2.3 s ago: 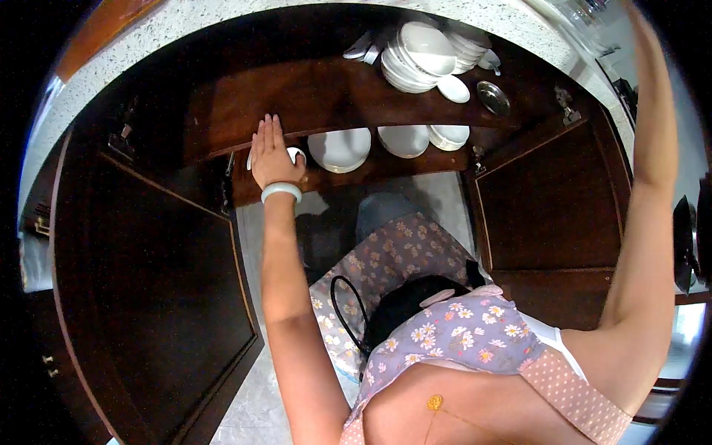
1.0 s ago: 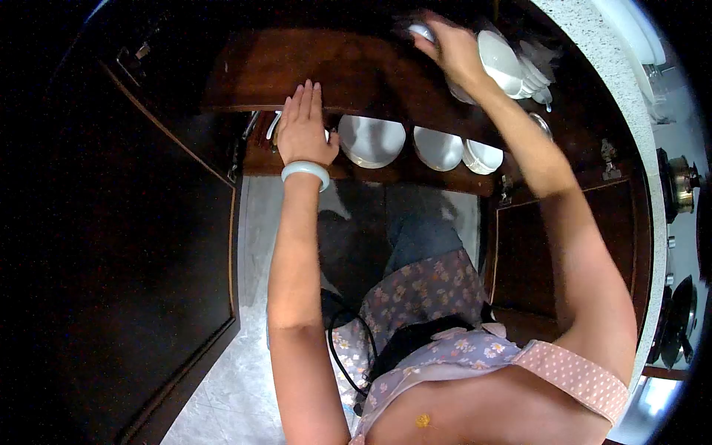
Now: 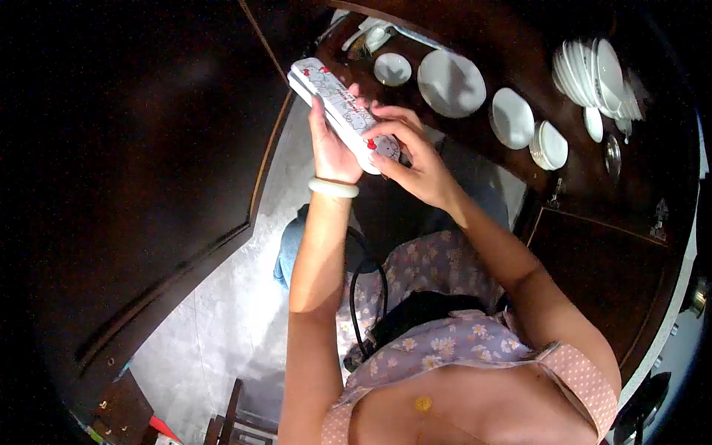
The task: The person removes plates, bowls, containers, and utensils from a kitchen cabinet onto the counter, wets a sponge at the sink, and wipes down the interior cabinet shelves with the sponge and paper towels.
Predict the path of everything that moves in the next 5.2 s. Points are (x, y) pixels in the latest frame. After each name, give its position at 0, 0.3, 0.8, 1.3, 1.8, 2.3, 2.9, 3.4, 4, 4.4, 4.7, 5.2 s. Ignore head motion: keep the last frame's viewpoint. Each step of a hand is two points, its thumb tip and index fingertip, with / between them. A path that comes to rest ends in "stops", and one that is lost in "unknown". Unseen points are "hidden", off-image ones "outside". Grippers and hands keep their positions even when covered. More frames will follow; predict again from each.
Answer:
white cutlery case with utensils: (332, 120) (341, 125) (342, 119) (348, 116) (359, 107) (354, 101) (395, 108) (412, 87) (399, 93) (387, 103) (374, 106) (398, 82)
Hello Kitty case lid: (343, 108) (348, 113) (364, 97) (411, 85) (402, 81) (354, 96) (407, 100) (416, 97) (403, 102) (389, 105) (377, 106) (398, 79)
left hand: (314, 105)/(350, 86) (316, 98)/(348, 91) (298, 99)/(351, 72) (308, 95)/(350, 77) (318, 87)/(369, 70) (351, 85)/(370, 74) (410, 141)/(419, 112) (394, 130)/(382, 110) (370, 108)/(345, 93) (356, 96)/(343, 94) (328, 82)/(330, 96) (306, 84)/(303, 87)
right hand: (378, 166)/(380, 137) (377, 144)/(380, 124) (408, 125)/(391, 123) (443, 116)/(419, 102) (424, 125)/(419, 105) (384, 157)/(389, 124) (427, 68)/(398, 56) (477, 66)/(453, 50) (461, 96)/(458, 79) (449, 96)/(440, 92) (436, 102)/(423, 102) (427, 102)/(418, 105)

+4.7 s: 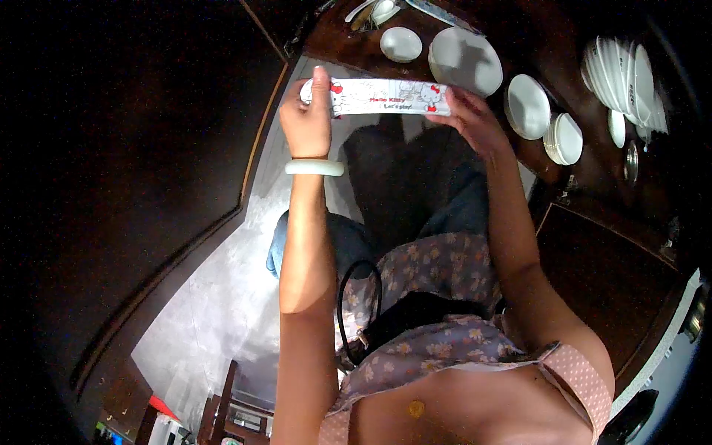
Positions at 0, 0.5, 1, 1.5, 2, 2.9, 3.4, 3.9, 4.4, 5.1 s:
white cutlery case with utensils: (378, 96) (401, 68) outside hidden hidden hidden hidden hidden hidden hidden
Hello Kitty case lid: (380, 98) (408, 65) outside hidden hidden hidden hidden hidden hidden hidden
stack of large white bowls: (619, 78) (619, 78) (619, 78) (619, 78) (618, 69) (669, 289) hidden hidden hidden hidden
left hand: (323, 70)/(326, 85) (298, 72)/(296, 75) (301, 79)/(304, 77) (298, 83)/(296, 81) (394, 85)/(396, 78) unknown
right hand: (449, 93)/(434, 92) (438, 92)/(427, 94) (384, 10)/(380, 12) (424, 52)/(401, 56) (639, 94)/(618, 97) (658, 328)/(653, 273) unknown

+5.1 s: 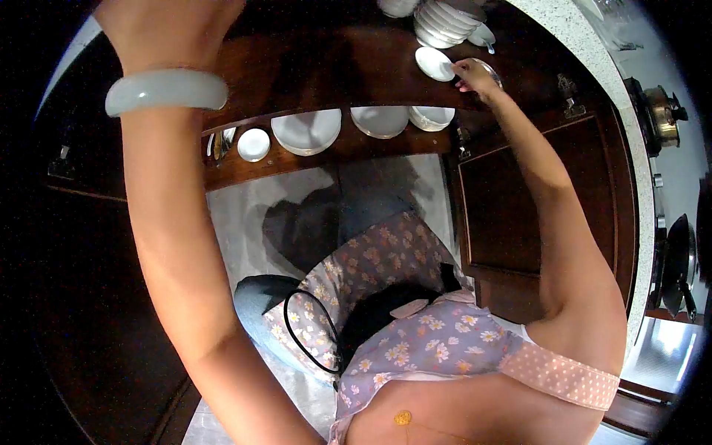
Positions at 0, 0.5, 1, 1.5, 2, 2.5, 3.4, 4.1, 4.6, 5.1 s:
small white dish: (435, 63) (438, 69) (416, 75) (357, 57) stops
stack of small white bowls: (447, 22) (447, 22) (447, 22) (447, 22) (449, 21) (449, 33) (459, 56) (606, 172) hidden hidden
right hand: (449, 66)/(453, 67) (454, 78)/(460, 75) (432, 81)/(439, 82) (455, 28)/(446, 41) (465, 21)/(452, 31) (472, 26)/(452, 35) (507, 22)/(472, 24) (622, 141)/(571, 149) unknown

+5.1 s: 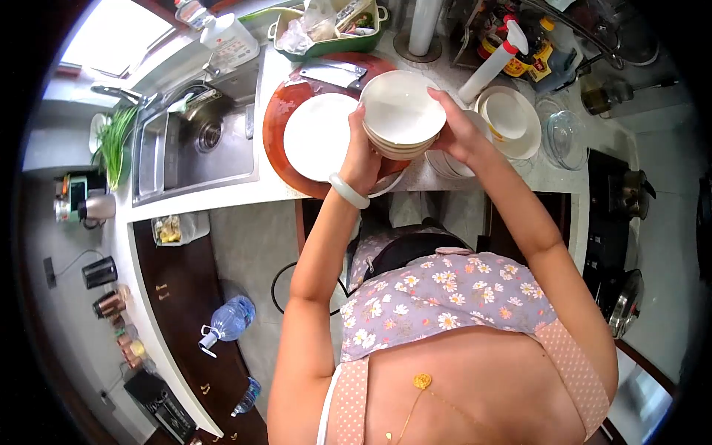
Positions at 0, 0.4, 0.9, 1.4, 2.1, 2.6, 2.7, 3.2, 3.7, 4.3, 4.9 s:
stack of small white bowls: (402, 113) (400, 100) (391, 77) (381, 66) hidden hidden hidden hidden hidden hidden hidden
left hand: (358, 103)/(388, 98) (364, 88)/(398, 97) (360, 61)/(385, 61) (345, 52)/(352, 56) (325, 294)/(316, 295) (328, 294)/(321, 296) (340, 282)/(333, 283) (386, 260)/(382, 258) (408, 256)/(403, 252) (414, 253)/(408, 248) (419, 247)/(414, 241)
right hand: (430, 91)/(410, 101) (418, 73)/(405, 90) (409, 57)/(398, 65) (411, 47)/(410, 49) (490, 280)/(475, 275) (450, 214)/(455, 207) (454, 196)/(458, 189) (459, 137)/(459, 133) (452, 117)/(452, 116) (448, 111)/(447, 110) (455, 128)/(450, 128)

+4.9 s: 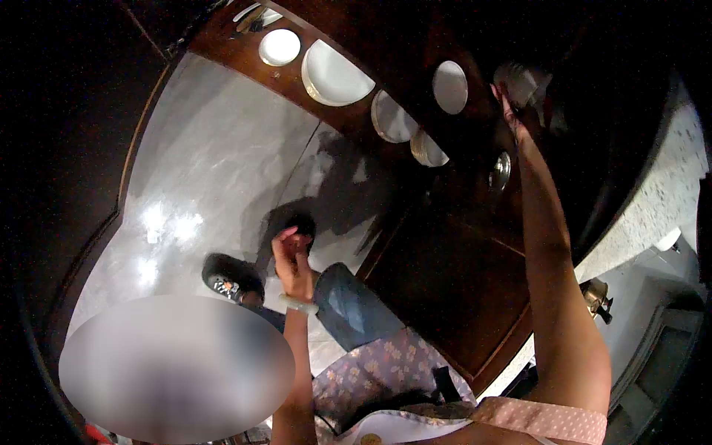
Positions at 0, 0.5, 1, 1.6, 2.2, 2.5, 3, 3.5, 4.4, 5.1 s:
stack of small white bowls: (521, 85) (463, 267) hidden hidden hidden hidden hidden hidden hidden hidden
left hand: (299, 248)/(293, 230) (426, 365)/(366, 221) unknown
right hand: (517, 84)/(498, 75) (462, 281)/(437, 227) unknown

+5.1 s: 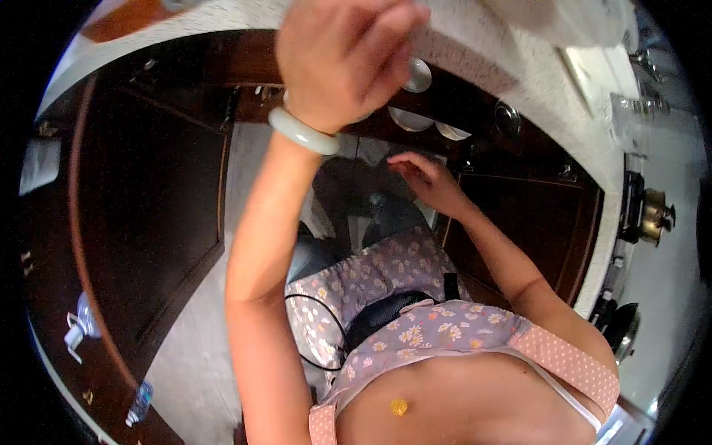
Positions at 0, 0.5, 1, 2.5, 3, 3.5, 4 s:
stack of orange patterned bowls: hidden (548, 30) (491, 20) (621, 292) (677, 270) (684, 197) (681, 189)
right hand: (403, 170)/(394, 162) (471, 72)/(472, 69) (512, 20)/(497, 25) (583, 239)/(568, 206) (673, 266)/(668, 242) (690, 209)/(681, 192) (678, 235)/(676, 223)

